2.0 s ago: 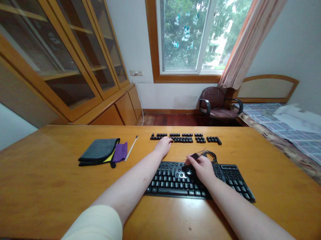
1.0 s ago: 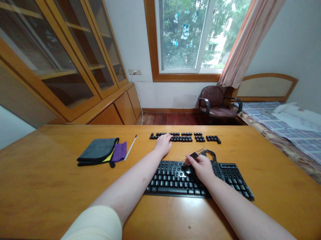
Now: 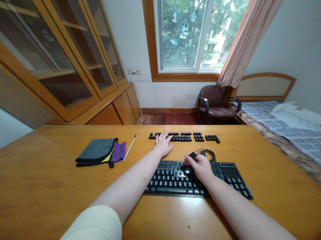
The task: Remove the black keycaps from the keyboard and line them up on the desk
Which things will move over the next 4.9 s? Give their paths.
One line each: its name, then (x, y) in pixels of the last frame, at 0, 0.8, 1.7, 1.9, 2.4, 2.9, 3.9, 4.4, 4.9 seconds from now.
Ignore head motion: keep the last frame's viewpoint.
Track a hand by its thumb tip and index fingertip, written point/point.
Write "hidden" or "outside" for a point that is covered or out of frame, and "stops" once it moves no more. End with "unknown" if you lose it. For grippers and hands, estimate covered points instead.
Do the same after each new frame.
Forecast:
wire keycap puller with black handle: (192, 156) (192, 156) (192, 156) (192, 157) (182, 163) (173, 166) (175, 166) (184, 156) (183, 158)
left hand: (173, 145)/(172, 136) (174, 145)/(173, 135) (172, 142)/(169, 133) (168, 137)/(168, 132) (176, 182)/(176, 163) (176, 179)/(175, 164) (176, 180)/(173, 161) (174, 174)/(173, 159) (170, 168)/(171, 162)
right hand: (187, 156)/(185, 161) (186, 156)/(185, 162) (186, 156)/(184, 162) (186, 156)/(185, 162) (178, 166)/(175, 166) (170, 171)/(169, 169) (171, 169)/(172, 170) (179, 156)/(176, 160) (177, 159)/(174, 162)

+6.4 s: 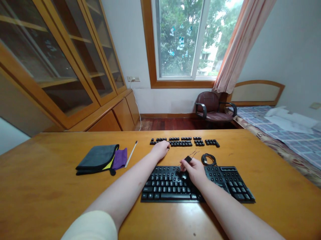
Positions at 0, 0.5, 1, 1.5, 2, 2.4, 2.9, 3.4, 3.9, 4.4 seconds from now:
black keyboard: (196, 184) (196, 184) (196, 184) (196, 184) (198, 184) (204, 185) (202, 184) stops
wire keycap puller with black handle: (188, 159) (188, 160) (187, 160) (186, 161) (176, 170) (177, 172) (175, 176) (178, 171) (186, 162) (182, 168)
left hand: (169, 148)/(170, 149) (169, 148)/(170, 147) (169, 147)/(170, 146) (168, 146)/(169, 144) (163, 176)/(163, 166) (167, 176)/(167, 168) (180, 192)/(177, 167) (180, 192)/(177, 167) (180, 193)/(177, 167) (171, 174)/(172, 170)
right hand: (181, 160)/(181, 167) (181, 161)/(181, 167) (181, 161)/(181, 167) (180, 162)/(180, 167) (174, 173)/(173, 177) (174, 176)/(174, 179) (174, 183)/(173, 179) (175, 175)/(173, 175) (181, 164)/(180, 168) (176, 171)/(174, 170)

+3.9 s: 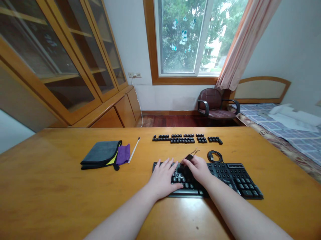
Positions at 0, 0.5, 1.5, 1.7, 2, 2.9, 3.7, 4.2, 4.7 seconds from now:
wire keycap puller with black handle: (189, 158) (184, 164) (185, 163) (185, 163) (189, 159) (189, 160) (187, 161) (181, 166) (177, 172)
black keycap: (180, 165) (174, 165) (176, 168) (177, 168) (169, 157) (168, 142) stops
left hand: (182, 188)/(179, 163) (174, 170)/(175, 166) (175, 174)/(180, 170) (175, 174)/(180, 170) (169, 159)/(172, 156) (169, 143)/(169, 143) (168, 141)/(168, 140) (177, 189)/(177, 164) (180, 186)/(179, 163)
right hand: (184, 160)/(182, 164) (179, 167)/(177, 166) (179, 165)/(176, 170) (180, 164)/(178, 171) (183, 158)/(182, 166) (183, 159)/(183, 169) (181, 162)/(180, 165) (176, 169)/(174, 169) (173, 175)/(172, 175)

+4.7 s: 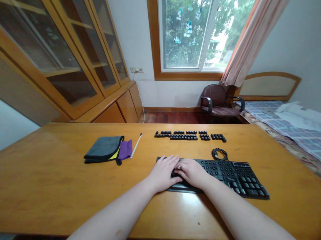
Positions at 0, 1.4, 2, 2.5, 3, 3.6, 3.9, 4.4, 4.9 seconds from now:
wire keycap puller with black handle: (179, 169) (189, 157) (193, 153) stops
black keycap: hidden (177, 161) (177, 157) (166, 139) (168, 138) stops
left hand: (182, 182)/(181, 160) (181, 165)/(178, 155) (176, 157)/(178, 154) (166, 141)/(168, 140) (167, 139)/(168, 139) (167, 139)/(166, 133) (167, 140)/(166, 134) (167, 140)/(169, 137) (167, 141)/(169, 138)
right hand: (175, 171)/(174, 171) (184, 158)/(180, 159) (187, 153)/(184, 156) (187, 153)/(185, 158) stops

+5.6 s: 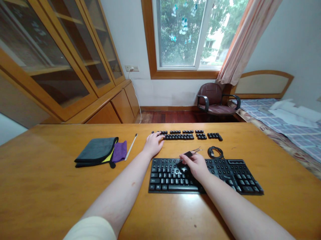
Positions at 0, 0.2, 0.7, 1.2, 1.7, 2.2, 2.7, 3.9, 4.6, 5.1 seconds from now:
black keyboard: (203, 176) (203, 176) (211, 179) stops
wire keycap puller with black handle: (188, 155) (183, 160) (178, 165) (177, 163) (175, 169) (185, 158) (186, 156) (184, 158) (189, 153) (187, 155)
black keycap: hidden hidden hidden hidden hidden (175, 166) (175, 163) (175, 167) (163, 146) (161, 139)
left hand: (163, 141)/(165, 137) (164, 151)/(166, 147) (174, 184)/(173, 161) (176, 185)/(174, 162) (177, 185)/(175, 160) (176, 185)/(176, 160) (178, 166)/(179, 157) (177, 170)/(181, 166) (164, 148)/(166, 145) (161, 140)/(162, 139)
right hand: (182, 155)/(181, 162) (177, 162)/(176, 165) (174, 169)/(171, 168) (175, 166)/(173, 168) (173, 173)/(172, 173) (180, 159)/(177, 162) (181, 156)/(178, 160) (179, 160)/(178, 164) (183, 154)/(181, 159) (182, 156)/(180, 161)

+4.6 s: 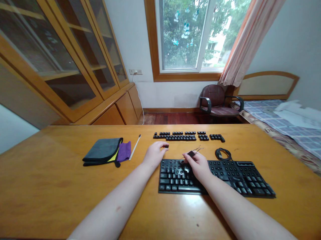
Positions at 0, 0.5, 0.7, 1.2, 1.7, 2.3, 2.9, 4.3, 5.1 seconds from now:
black keyboard: (214, 177) (214, 177) (214, 177) (214, 177) (221, 181) (220, 178) stops
wire keycap puller with black handle: (191, 154) (190, 156) (189, 156) (183, 160) (181, 164) (182, 165) (190, 156) (189, 155) (190, 154)
black keycap: (166, 146) (164, 139) stops
black keycap: hidden hidden hidden hidden hidden hidden (181, 165) (178, 163) (161, 140)
left hand: (167, 149)/(169, 145) (164, 141)/(165, 140) (164, 140)/(165, 139) (166, 145)/(168, 143) (179, 186)/(177, 159) (182, 193)/(180, 160) (182, 194)/(181, 161) (174, 167)/(177, 163) (160, 142)/(161, 141)
right hand: (186, 155)/(184, 160) (184, 157)/(183, 161) (184, 157)/(182, 160) (179, 163)/(178, 162) (179, 166)/(176, 167) (180, 169)/(180, 170) (188, 157)/(185, 161) (185, 155)/(182, 156) (186, 154)/(183, 155)

